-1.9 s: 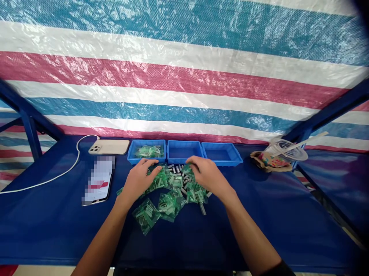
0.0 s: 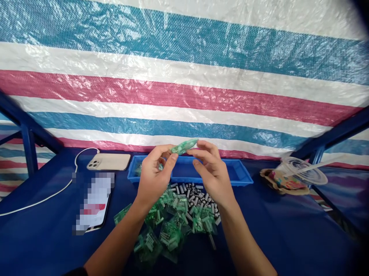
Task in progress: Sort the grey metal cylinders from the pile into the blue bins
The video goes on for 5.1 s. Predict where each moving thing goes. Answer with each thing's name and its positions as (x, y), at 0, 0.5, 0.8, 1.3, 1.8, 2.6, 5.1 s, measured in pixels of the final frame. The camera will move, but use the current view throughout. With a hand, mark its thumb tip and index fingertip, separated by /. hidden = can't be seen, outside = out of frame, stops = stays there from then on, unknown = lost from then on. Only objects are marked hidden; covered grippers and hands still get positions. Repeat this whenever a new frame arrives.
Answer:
green plastic bag of metal parts: (184, 146) (183, 155) (183, 160) (175, 157) (146, 178) stops
green plastic bag of metal parts: hidden hidden hidden hidden (164, 197) (165, 197) (133, 146)
left hand: (178, 156)/(180, 152) (178, 153)/(187, 152) (173, 160)/(185, 156) (155, 160)/(170, 151) (130, 156)/(143, 143) (151, 165)/(164, 157) (120, 148)/(116, 146)
right hand: (196, 159)/(187, 153) (194, 163)/(182, 153) (197, 156)/(185, 158) (186, 166)/(185, 165) (178, 190)/(175, 179) (173, 204)/(168, 195) unknown

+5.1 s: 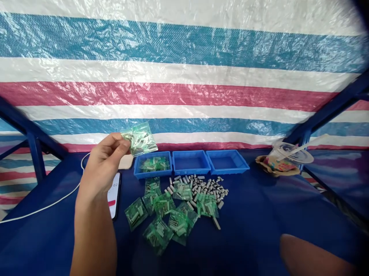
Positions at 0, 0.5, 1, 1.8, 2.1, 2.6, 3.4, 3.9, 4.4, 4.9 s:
green plastic bag of metal parts: (140, 140) (149, 148) (154, 143) (181, 151) (184, 143) (163, 147) (165, 162) (156, 167) stops
green plastic bag of metal parts: (183, 191) (183, 191) (183, 191) (183, 191) (183, 191) (183, 191) (184, 191) (189, 169) (185, 150) (187, 151)
left hand: (130, 142)/(126, 141) (141, 147)/(138, 151) (144, 146)/(145, 147) (173, 151)/(173, 154) (180, 156)/(184, 155) (159, 143)/(158, 144) (164, 157)/(164, 152) (171, 153)/(171, 167) (174, 151)/(178, 150) (171, 155)/(183, 159)

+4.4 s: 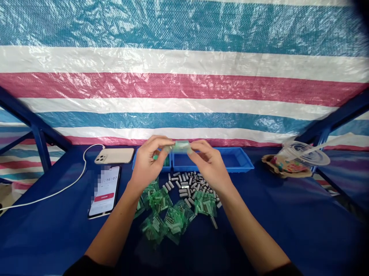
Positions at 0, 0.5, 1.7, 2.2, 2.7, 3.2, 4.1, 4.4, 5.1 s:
green plastic bag of metal parts: (181, 146) (183, 147) (180, 144) (190, 146) (176, 148) (173, 156) (136, 147) (139, 155) (155, 157)
left hand: (170, 147)/(173, 146) (167, 151)/(179, 156) (171, 146)/(175, 145) (169, 151)/(182, 149) (171, 150)/(173, 153) (166, 151)/(174, 154) (135, 144)/(134, 137) (137, 151)/(139, 148) (147, 146)/(147, 136)
right hand: (190, 149)/(182, 147) (196, 150)/(188, 149) (185, 157)/(177, 154) (187, 153)/(182, 150) (188, 159)/(172, 148) (186, 153)/(183, 146) (180, 160)/(176, 151) (177, 163)/(174, 155) (167, 183)/(163, 170)

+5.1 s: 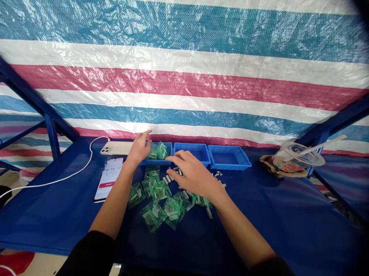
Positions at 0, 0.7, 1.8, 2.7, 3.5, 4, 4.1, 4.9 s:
green plastic bag of metal parts: (201, 199) (198, 195) outside (177, 271) (174, 268) (175, 266) (177, 257) (174, 263)
left hand: (150, 139)/(152, 130) (164, 197)/(161, 179) (140, 240)/(145, 229) (173, 247)/(175, 238) (168, 246)/(165, 216) (165, 246)/(174, 254) (165, 243)/(175, 248) (164, 248)/(168, 255)
right hand: (168, 171)/(165, 160) (192, 201)/(193, 186) (201, 250)/(200, 231) (183, 246)/(183, 242) (180, 268)/(182, 236) (185, 259)/(182, 242) (185, 252)/(184, 223) (177, 264)/(176, 256)

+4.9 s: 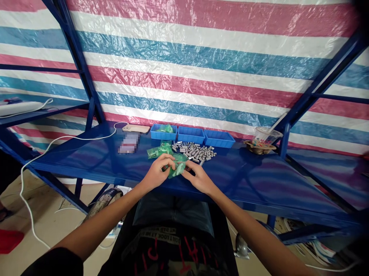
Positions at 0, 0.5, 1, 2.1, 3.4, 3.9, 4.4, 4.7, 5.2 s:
green plastic bag of metal parts: (179, 164) (179, 161) (177, 161) (167, 142) (167, 129) stops
green plastic bag of metal parts: (172, 170) (172, 170) (172, 170) (172, 170) (178, 181) (183, 164) (181, 166) stops
left hand: (171, 167)/(174, 171) (176, 165)/(178, 168) (173, 163)/(172, 163) (169, 141)/(169, 142) (167, 156)/(169, 152) (176, 167)/(175, 162) (176, 172)/(173, 175) (174, 169)/(171, 172) (175, 166)/(175, 156)
right hand: (180, 170)/(179, 172) (185, 167)/(176, 162) (185, 170)/(180, 168) (183, 171)/(177, 158) (177, 188)/(173, 184) (188, 162)/(190, 164) (185, 165)/(190, 169) (183, 167)/(185, 169) (183, 167)/(185, 156)

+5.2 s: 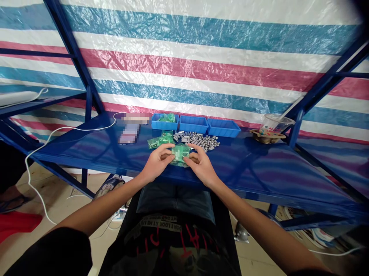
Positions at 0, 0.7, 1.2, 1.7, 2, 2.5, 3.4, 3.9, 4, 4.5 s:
green plastic bag of metal parts: (180, 155) (182, 154) (181, 156) (180, 159) (180, 152) (164, 122) (170, 116) stops
green plastic bag of metal parts: (179, 151) (179, 151) (179, 151) (179, 151) (179, 151) (179, 151) (179, 150) (179, 161) (179, 160) (178, 158)
left hand: (176, 156)/(176, 146) (175, 155)/(178, 155) (176, 156)/(177, 156) (172, 158)/(178, 158) (172, 150)/(177, 158) (163, 124)/(162, 124) (164, 111)/(162, 108) (174, 148)/(175, 143) (175, 156)/(177, 151) (178, 155)/(176, 147)
right hand: (184, 157)/(186, 146) (184, 160)/(188, 158) (184, 160)/(185, 159) (184, 162)/(182, 148) (189, 158)/(188, 158) (185, 159)/(179, 155) (182, 162)/(178, 155) (179, 169)/(175, 165) (183, 164)/(178, 163) (188, 161)/(182, 165)

